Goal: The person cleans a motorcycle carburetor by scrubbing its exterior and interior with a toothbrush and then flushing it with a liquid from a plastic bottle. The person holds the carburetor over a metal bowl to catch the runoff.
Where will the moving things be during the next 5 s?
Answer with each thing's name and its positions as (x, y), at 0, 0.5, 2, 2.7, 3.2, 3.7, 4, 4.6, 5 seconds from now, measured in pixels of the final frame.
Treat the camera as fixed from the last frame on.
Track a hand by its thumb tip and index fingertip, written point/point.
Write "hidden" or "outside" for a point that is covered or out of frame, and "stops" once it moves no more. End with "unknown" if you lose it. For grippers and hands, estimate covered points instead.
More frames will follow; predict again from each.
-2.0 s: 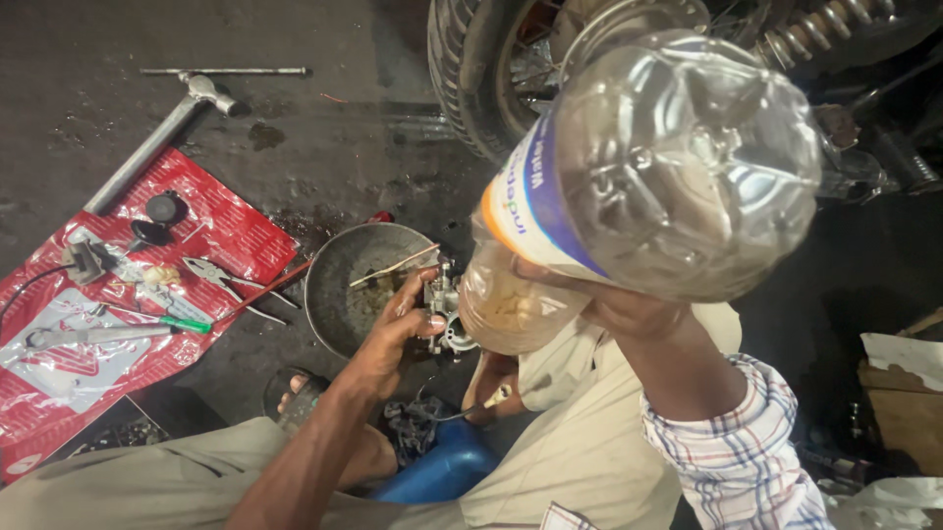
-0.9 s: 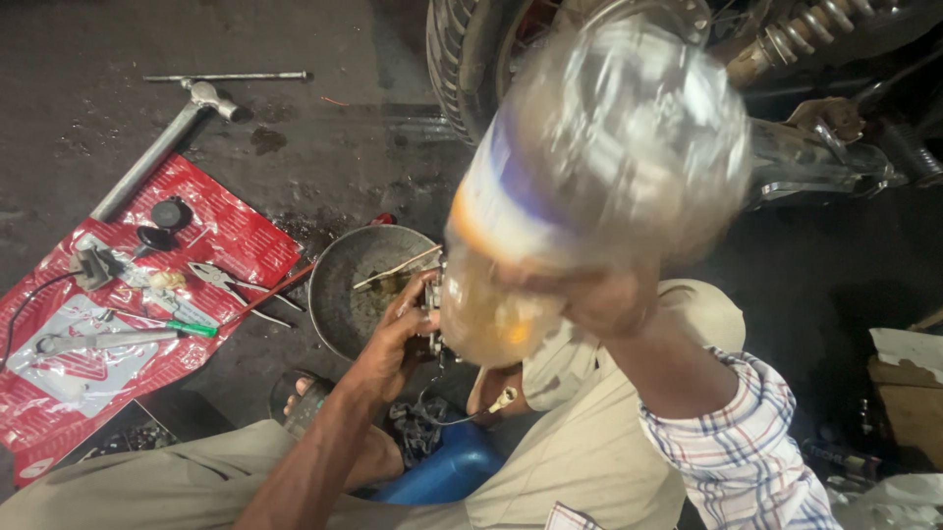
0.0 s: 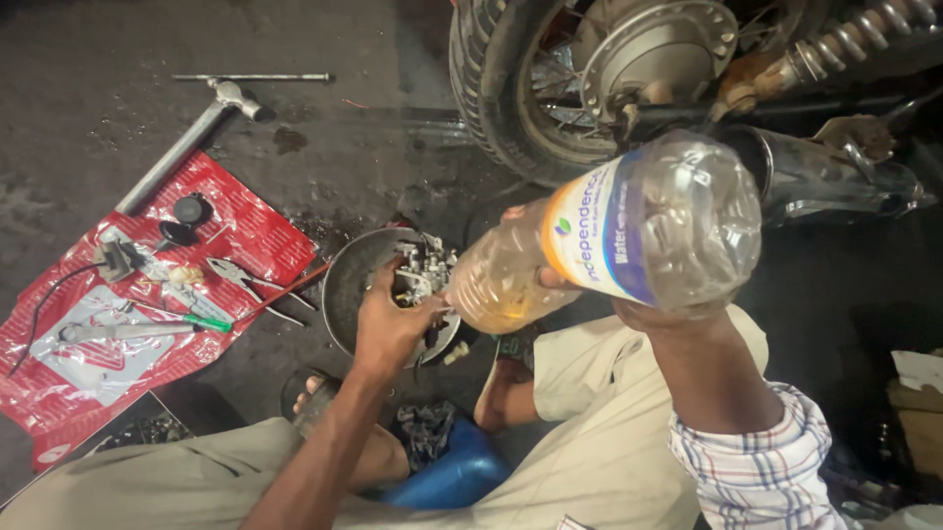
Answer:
clear plastic water bottle: (589, 243) (576, 237) (589, 226) (586, 232) (571, 220) (587, 229) (576, 255) (581, 197) (592, 151)
metal carburetor with hose: (423, 280) (447, 306) (452, 305) (437, 301) (438, 301) (423, 301) (413, 303) (415, 293) (421, 302)
left hand: (448, 298)/(405, 260) (474, 336)/(436, 261) (466, 338)/(441, 263) (466, 339)/(430, 262) (466, 337)/(426, 260) (416, 297)/(415, 258) (386, 277)/(411, 272) (419, 287)/(414, 264) (408, 282)/(433, 270)
right hand: (543, 275)/(599, 199) (552, 241)/(611, 178) (582, 220)/(606, 176) (588, 222)/(587, 190) (590, 225)/(569, 205) (589, 225)/(578, 197) (595, 231)/(597, 199) (550, 250)/(581, 167) (627, 129)/(587, 124)

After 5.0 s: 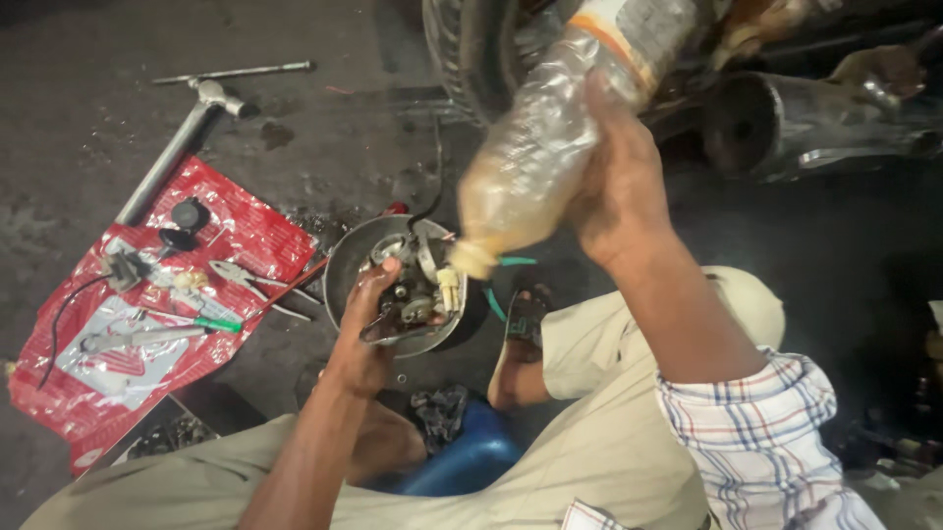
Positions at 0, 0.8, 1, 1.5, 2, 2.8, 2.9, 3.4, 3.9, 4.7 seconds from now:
clear plastic water bottle: (567, 110) (572, 97) (562, 108) (540, 109) (529, 110) (540, 185) (527, 195) (537, 188) (543, 183) (580, 173)
metal carburetor with hose: (408, 287) (393, 265) (388, 258) (385, 258) (393, 249) (413, 258) (417, 260) (421, 261) (433, 271) (446, 274)
left hand: (391, 268)/(420, 253) (419, 268)/(372, 235) (414, 261)/(360, 242) (413, 267)/(362, 242) (414, 267)/(357, 236) (428, 297)/(410, 232) (428, 297)/(413, 233) (432, 303)/(388, 223) (433, 308)/(414, 233) (446, 313)/(427, 236)
right hand: (600, 82)/(560, 81) (591, 73)/(573, 62) (576, 74)/(555, 65) (548, 88)/(545, 79) (522, 120)/(522, 95) (506, 223)/(516, 137) (509, 225)/(518, 142) (527, 211)/(540, 131) (530, 211)/(540, 128) (543, 208)/(572, 113)

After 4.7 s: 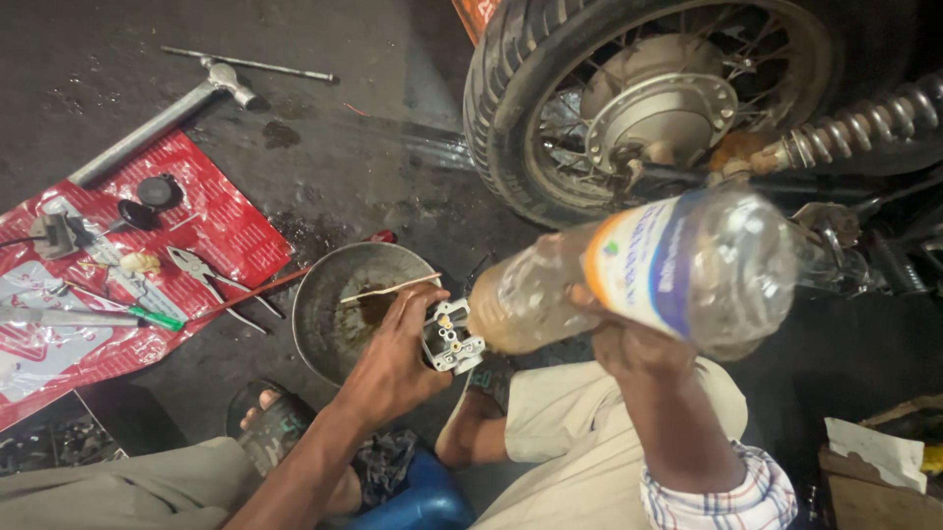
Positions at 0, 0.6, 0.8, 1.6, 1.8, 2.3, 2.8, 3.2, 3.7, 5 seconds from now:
clear plastic water bottle: (626, 277) (605, 284) (600, 292) (602, 294) (608, 288) (589, 282) (641, 202) (687, 208) (660, 192) (670, 209)
metal carburetor with hose: (452, 334) (458, 337) (452, 333) (456, 336) (451, 339) (450, 345) (379, 324) (437, 326) (434, 326) (424, 326)
left hand: (443, 374)/(442, 292) (428, 378)/(457, 305) (421, 358)/(446, 296) (439, 380)/(453, 300) (432, 379)/(454, 301) (429, 379)/(446, 301) (360, 343)/(387, 304) (406, 365)/(430, 305) (415, 361)/(422, 296) (406, 367)/(421, 300)
right hand: (583, 300)/(628, 222) (604, 300)/(649, 226) (604, 309)/(643, 237) (614, 301)/(646, 239) (600, 309)/(629, 245) (578, 314)/(600, 255) (645, 202)/(643, 173) (744, 190)/(671, 173) (694, 180)/(649, 164) (598, 286)/(631, 212)

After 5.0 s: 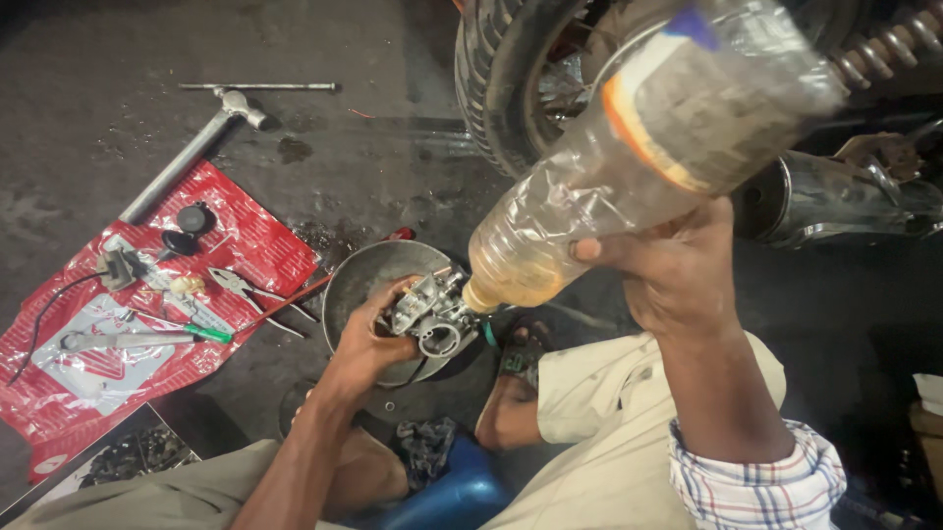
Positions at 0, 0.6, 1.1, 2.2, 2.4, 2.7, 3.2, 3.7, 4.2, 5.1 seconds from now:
clear plastic water bottle: (641, 155) (654, 164) hidden hidden hidden hidden (609, 307) (609, 326) (666, 198) (661, 138)
metal carburetor with hose: (432, 311) (426, 304) (417, 304) (407, 296) (407, 295) (406, 296) (408, 297) (405, 298) (404, 303) (414, 301)
left hand: (416, 352)/(427, 285) (421, 342)/(421, 279) (416, 334)/(411, 284) (399, 329)/(393, 289) (403, 328)/(396, 288) (403, 331)/(395, 288) (402, 334)/(389, 288) (407, 335)/(404, 289) (380, 318)/(399, 298) (413, 351)/(430, 299)
right hand: (574, 249)/(602, 165) (584, 254)/(582, 146) unknown

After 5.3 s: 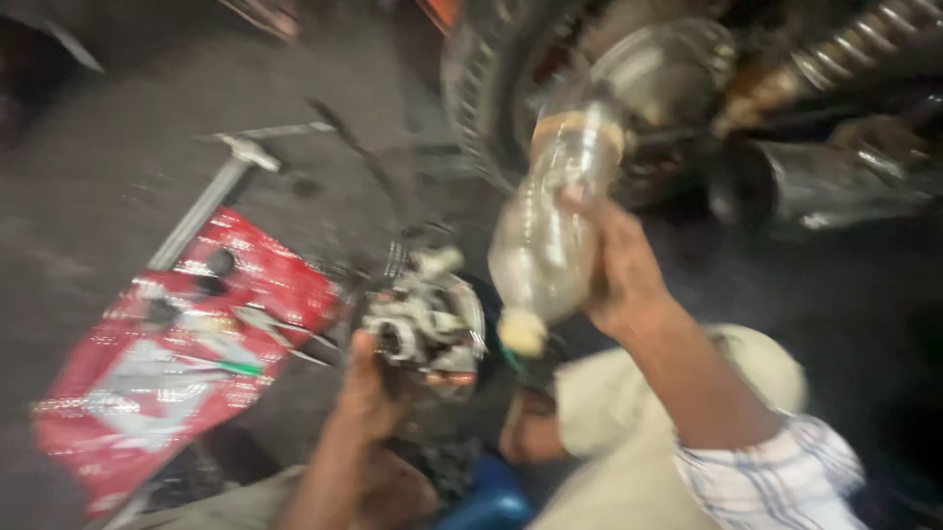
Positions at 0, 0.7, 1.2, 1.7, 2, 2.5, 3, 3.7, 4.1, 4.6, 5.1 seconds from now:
clear plastic water bottle: (560, 206) (464, 303) (539, 181) (568, 220) (603, 223) (589, 235) (590, 214) (565, 190) (565, 158) (549, 149) (540, 173)
metal carburetor with hose: (415, 319) (397, 316) (386, 314) (406, 314) (400, 324) (399, 328) (413, 320) (406, 306) (392, 324) (392, 313) (392, 325)
left hand: (360, 340)/(421, 308) (346, 296)/(384, 284) (321, 289)/(403, 282) (365, 306)/(392, 280) (350, 298)/(399, 282) (355, 305)/(396, 297) (365, 298)/(408, 281) (401, 323)/(389, 274) (351, 300)/(383, 287) (332, 289)/(381, 274) (342, 296)/(367, 278)
right hand: (571, 201)/(548, 196) (451, 300)/(460, 290) (543, 219)/(522, 195) (546, 288)/(552, 217) (560, 280)/(581, 211) (578, 264)/(583, 224) (604, 208)/(587, 194) (545, 244)/(544, 203) (589, 156)/(563, 152) (578, 137)/(552, 136) (570, 154)/(540, 153)

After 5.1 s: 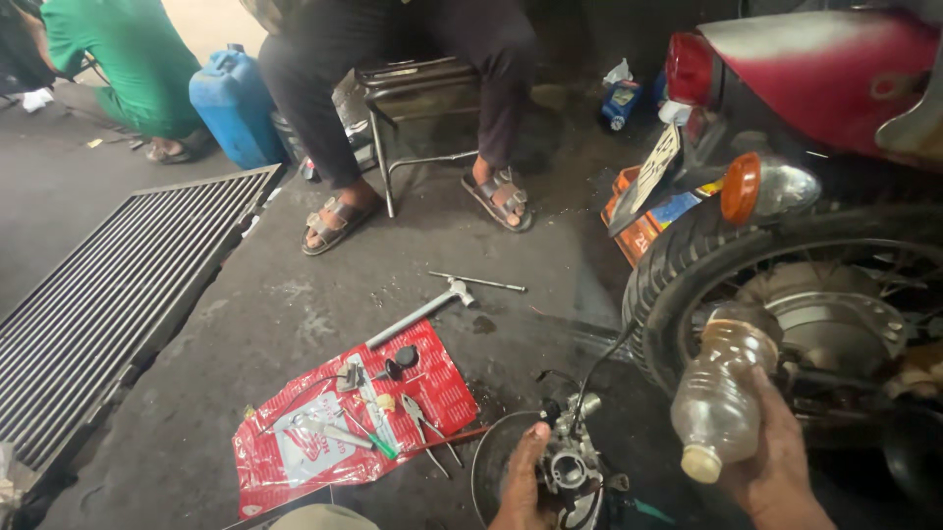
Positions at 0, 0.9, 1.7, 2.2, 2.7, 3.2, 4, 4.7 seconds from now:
clear plastic water bottle: (726, 383) (703, 391) (698, 396) (704, 387) (727, 377) (720, 390) (699, 393) (699, 392)
metal carburetor with hose: (569, 461) (573, 470) (573, 467) (565, 464) (572, 465) (568, 463) (566, 462) (550, 431)
left hand: (540, 420)/(558, 415) (551, 408)/(571, 411) (543, 403)/(570, 410) (539, 398)/(575, 413) (558, 405)/(564, 412) (574, 442)/(559, 428) (576, 437)/(566, 426) (558, 416)/(537, 398)
right hand: (760, 375)/(728, 367) (734, 382)/(707, 377) (730, 385)/(699, 381) (738, 383)/(710, 382) (753, 378)/(729, 374) (709, 415)/(711, 381) (708, 391)/(687, 386) (703, 397)/(687, 392)

